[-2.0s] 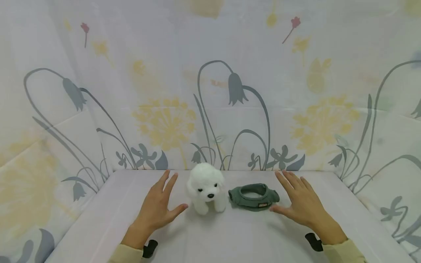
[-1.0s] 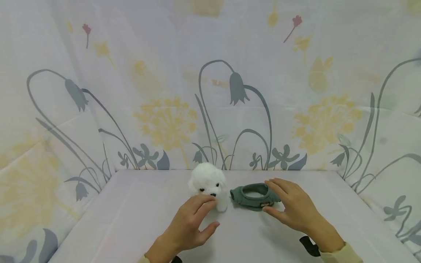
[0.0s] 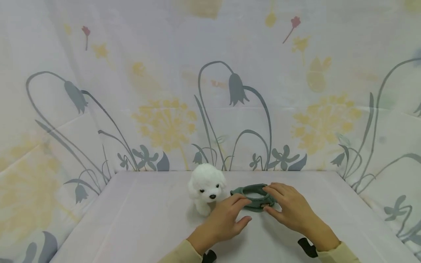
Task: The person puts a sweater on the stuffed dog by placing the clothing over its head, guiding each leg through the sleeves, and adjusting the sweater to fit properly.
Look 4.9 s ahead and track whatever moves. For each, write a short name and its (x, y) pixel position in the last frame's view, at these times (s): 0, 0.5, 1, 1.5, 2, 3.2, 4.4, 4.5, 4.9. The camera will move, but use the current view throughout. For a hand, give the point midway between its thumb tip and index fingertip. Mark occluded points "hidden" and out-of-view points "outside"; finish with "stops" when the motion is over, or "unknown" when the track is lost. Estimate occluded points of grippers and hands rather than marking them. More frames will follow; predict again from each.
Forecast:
small green sweater: (255, 198) (255, 198) (255, 198) (260, 198) (259, 199) (261, 207) (223, 171) (219, 170) (208, 169)
left hand: (253, 209) (256, 201) (260, 195) (263, 194) (256, 198) (255, 207) (218, 171) (214, 169) (204, 166)
right hand: (265, 198) (265, 198) (267, 195) (267, 195) (267, 201) (272, 201) (238, 168) (233, 166) (222, 165)

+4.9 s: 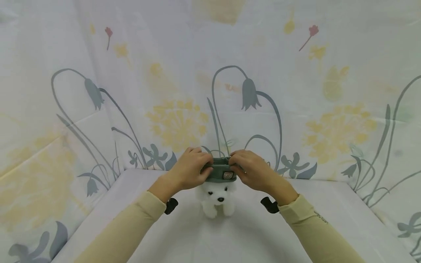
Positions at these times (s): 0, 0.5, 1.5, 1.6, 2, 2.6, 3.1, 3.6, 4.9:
white stuffed dog: (217, 196) (217, 196) (218, 196) (220, 197) (229, 198) (237, 199) (235, 199) (234, 195) (235, 193)
small green sweater: (220, 171) (218, 175) (217, 182) (219, 182) (230, 184) (236, 185) (234, 186) (233, 195) (236, 201)
left hand: (214, 168) (214, 173) (214, 188) (216, 188) (226, 189) (233, 190) (229, 192) (228, 196) (235, 200)
right hand: (232, 168) (226, 176) (226, 188) (227, 189) (236, 190) (244, 193) (243, 193) (244, 198) (242, 202)

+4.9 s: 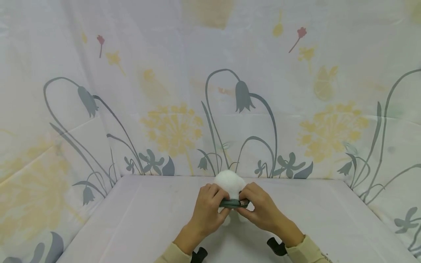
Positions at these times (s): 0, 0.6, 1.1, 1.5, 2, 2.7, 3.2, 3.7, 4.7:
small green sweater: (232, 203) (230, 203) (231, 203) (231, 205) (231, 205) (231, 198) stops
left hand: (232, 202) (225, 193) (225, 192) (226, 195) (225, 201) (227, 195) (226, 194) (225, 196) (221, 189)
right hand: (238, 204) (240, 198) (239, 199) (241, 201) (241, 205) (242, 197) (241, 196) stops

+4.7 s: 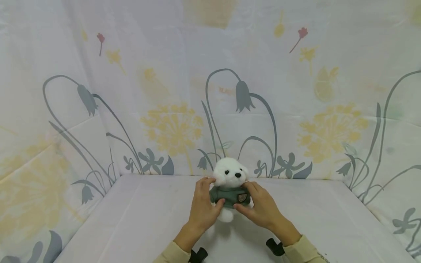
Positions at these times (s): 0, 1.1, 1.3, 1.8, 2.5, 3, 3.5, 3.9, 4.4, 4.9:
white stuffed dog: (228, 189) (228, 187) (225, 185) (229, 185) (228, 186) (227, 216) (227, 217) (227, 217) (230, 218) (231, 219)
left hand: (221, 189) (221, 191) (223, 192) (226, 193) (229, 194) (228, 194) (228, 195) (229, 196) stops
right hand: (238, 195) (236, 204) (234, 208) (232, 206) (235, 201) (232, 203) (232, 202) (233, 201) (234, 199) (235, 203)

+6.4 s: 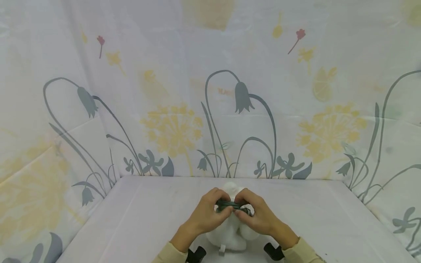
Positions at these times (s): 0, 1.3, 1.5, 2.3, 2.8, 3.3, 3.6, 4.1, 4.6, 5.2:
white stuffed dog: (231, 218) (231, 218) (231, 218) (231, 218) (231, 218) (231, 219) (231, 218) (230, 217) (225, 211) (228, 210)
left hand: (233, 204) (227, 198) (228, 202) (226, 203) (229, 204) (226, 206) (228, 202) (229, 198) (217, 192) (217, 196)
right hand: (237, 206) (236, 199) (236, 200) (240, 197) (236, 197) (238, 196) (236, 196) (234, 197) (232, 204) (241, 194)

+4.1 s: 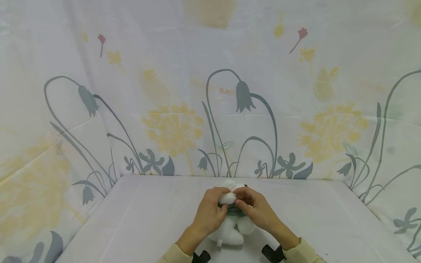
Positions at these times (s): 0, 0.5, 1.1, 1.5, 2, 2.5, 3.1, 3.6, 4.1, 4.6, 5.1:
small green sweater: (232, 209) (227, 201) (229, 199) (226, 195) (231, 192) (232, 192) (232, 196) (228, 207) (228, 208) (232, 209) (232, 205)
left hand: (229, 197) (218, 191) (218, 195) (231, 196) (231, 197) (232, 199) (233, 204) (236, 198) (236, 200) (234, 205) (231, 200)

